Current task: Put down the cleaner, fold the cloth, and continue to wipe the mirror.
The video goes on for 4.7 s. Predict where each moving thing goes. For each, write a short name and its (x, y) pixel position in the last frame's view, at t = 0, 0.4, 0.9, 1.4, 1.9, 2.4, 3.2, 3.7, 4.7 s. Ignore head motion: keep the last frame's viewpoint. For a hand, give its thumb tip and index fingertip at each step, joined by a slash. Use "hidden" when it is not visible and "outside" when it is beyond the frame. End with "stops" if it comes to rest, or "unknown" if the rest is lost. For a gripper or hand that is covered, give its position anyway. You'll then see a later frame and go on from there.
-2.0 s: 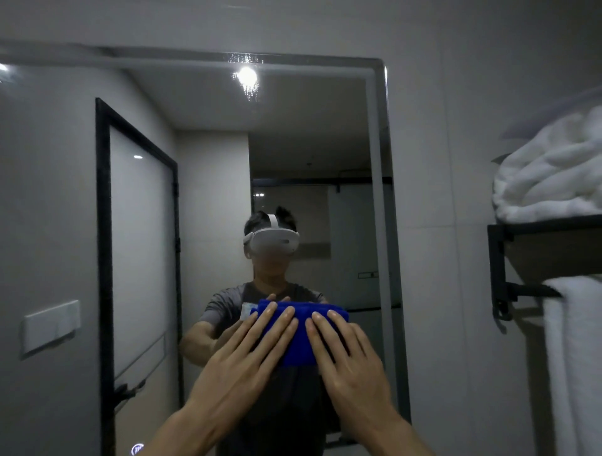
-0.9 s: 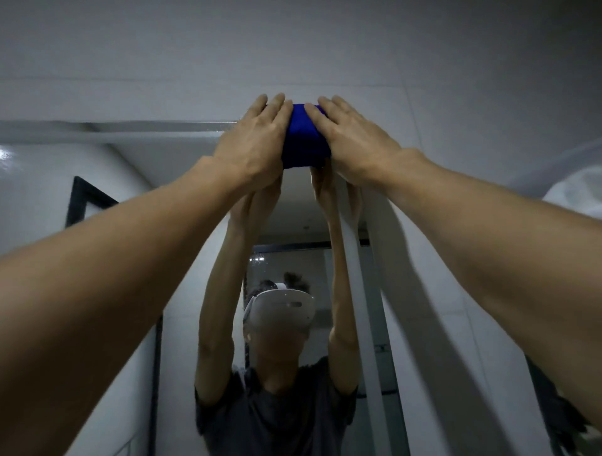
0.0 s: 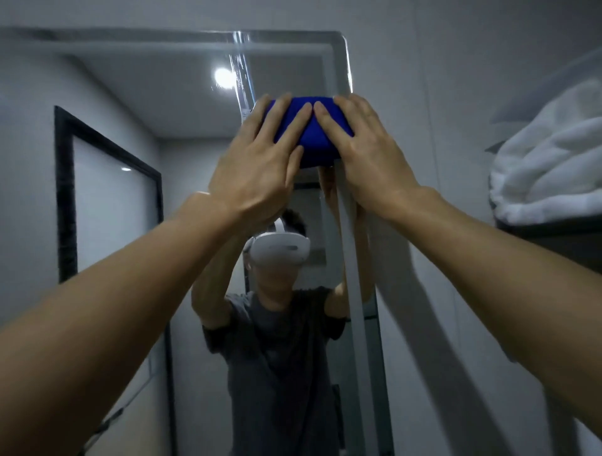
blue cloth: (309, 131) (318, 227) (338, 375) outside outside outside (212, 34) (211, 31) (209, 121)
left hand: (302, 146)/(300, 104) (308, 254)/(307, 209) (308, 412)/(320, 364) outside outside outside (173, 43)/outside (191, 46)/outside (195, 148)/(194, 95)
right hand: (341, 153)/(324, 101) (355, 246)/(337, 203) (379, 389)/(354, 354) outside outside outside (238, 54)/outside (238, 57)/outside (246, 149)/(223, 94)

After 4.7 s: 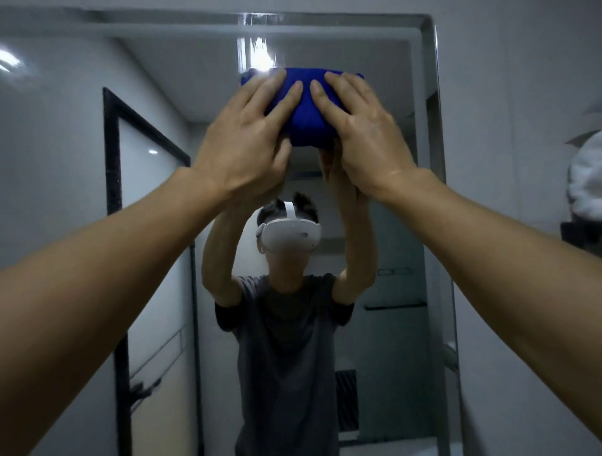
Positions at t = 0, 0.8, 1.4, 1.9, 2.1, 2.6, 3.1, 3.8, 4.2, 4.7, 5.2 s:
blue cloth: (304, 105) (314, 309) outside outside outside (239, 258) outside (211, 17) (204, 61) (202, 186) (204, 333)
left hand: (291, 133)/(292, 79) (291, 345)/(302, 300) outside outside outside (217, 304)/(214, 262) (174, 27)/outside (193, 17)/outside (181, 81)/(189, 19) (177, 215)/(187, 159) (164, 365)/(189, 310)
right hand: (334, 134)/(320, 78) (335, 338)/(334, 296) outside outside outside (287, 280)/(263, 245) (248, 25)/outside (227, 17)/outside (228, 81)/(210, 25) (233, 205)/(212, 159) (237, 360)/(218, 319)

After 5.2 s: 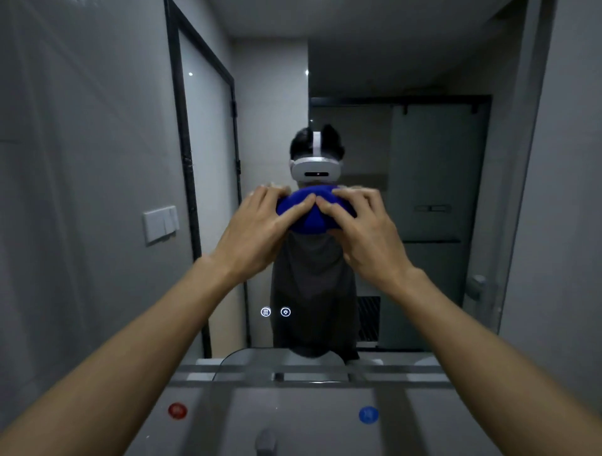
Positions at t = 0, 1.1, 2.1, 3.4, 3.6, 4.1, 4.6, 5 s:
blue cloth: (314, 210) (308, 363) (272, 218) outside outside (248, 89) (253, 204) (256, 271)
left hand: (284, 231)/(304, 192) (281, 388)/(303, 353) (252, 239)/(263, 206) outside outside (228, 116)/(232, 63) (224, 225)/(235, 187) (228, 292)/(246, 259)
right hand: (338, 232)/(326, 199) (328, 400)/(316, 357) (302, 239)/(286, 208) outside outside (275, 108)/(259, 58) (286, 225)/(264, 184) (289, 298)/(269, 255)

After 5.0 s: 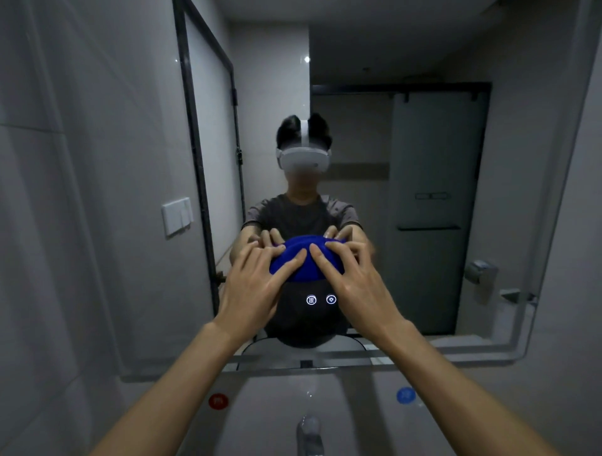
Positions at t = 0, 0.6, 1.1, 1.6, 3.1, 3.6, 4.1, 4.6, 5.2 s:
blue cloth: (306, 260) (307, 343) (309, 381) (267, 164) outside (225, 48) (236, 161) (239, 252) (247, 346)
left hand: (277, 281)/(297, 247) (281, 358)/(298, 334) (278, 427)/(303, 378) (239, 199)/(260, 145) outside (204, 74)/(208, 16) (214, 183)/(217, 142) (212, 276)/(223, 240) (217, 374)/(235, 337)
right hand: (338, 284)/(320, 243) (329, 372)/(316, 334) (332, 423)/(316, 379) (314, 183)/(288, 139) outside (255, 70)/(236, 12) (273, 186)/(251, 143) (271, 272)/(251, 237) (275, 376)/(255, 335)

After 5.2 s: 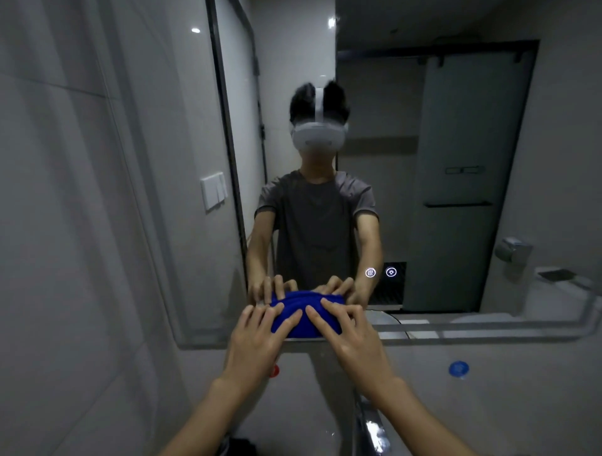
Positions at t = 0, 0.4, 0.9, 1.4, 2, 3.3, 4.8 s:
blue cloth: (304, 317) (303, 349) (224, 56) outside outside (222, 159) (236, 357)
left hand: (275, 344)/(293, 308) (274, 390)/(294, 347) (201, 97)/(206, 33) outside outside (197, 192)/(202, 150) (208, 411)/(222, 370)
right hand: (332, 346)/(314, 306) (330, 403)/(310, 343) (280, 88)/(242, 24) outside outside (260, 185)/(231, 143) (255, 421)/(241, 368)

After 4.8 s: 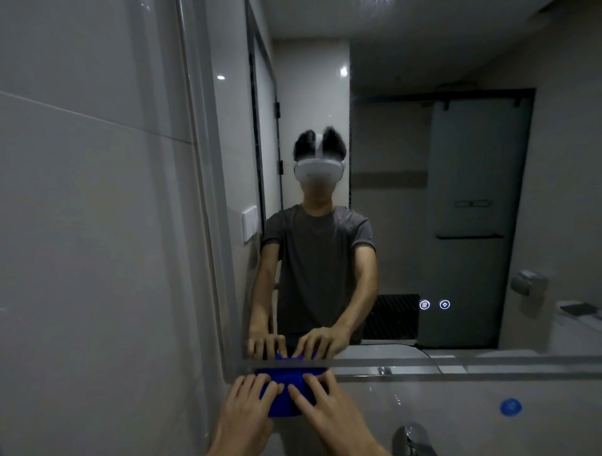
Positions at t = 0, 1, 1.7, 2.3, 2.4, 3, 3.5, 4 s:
blue cloth: (290, 391) outside outside (226, 93) (228, 118) (241, 244) (249, 319) (255, 362)
left hand: (263, 449)/(279, 404) outside outside (197, 115)/(195, 73) (196, 137)/(199, 104) (201, 268)/(214, 246) (213, 350)/(222, 327) (218, 413)/(230, 372)
right hand: outside/(296, 403) outside outside (250, 124)/(225, 70) (254, 148)/(229, 98) (274, 275)/(246, 233) (272, 343)/(252, 312) (272, 395)/(254, 360)

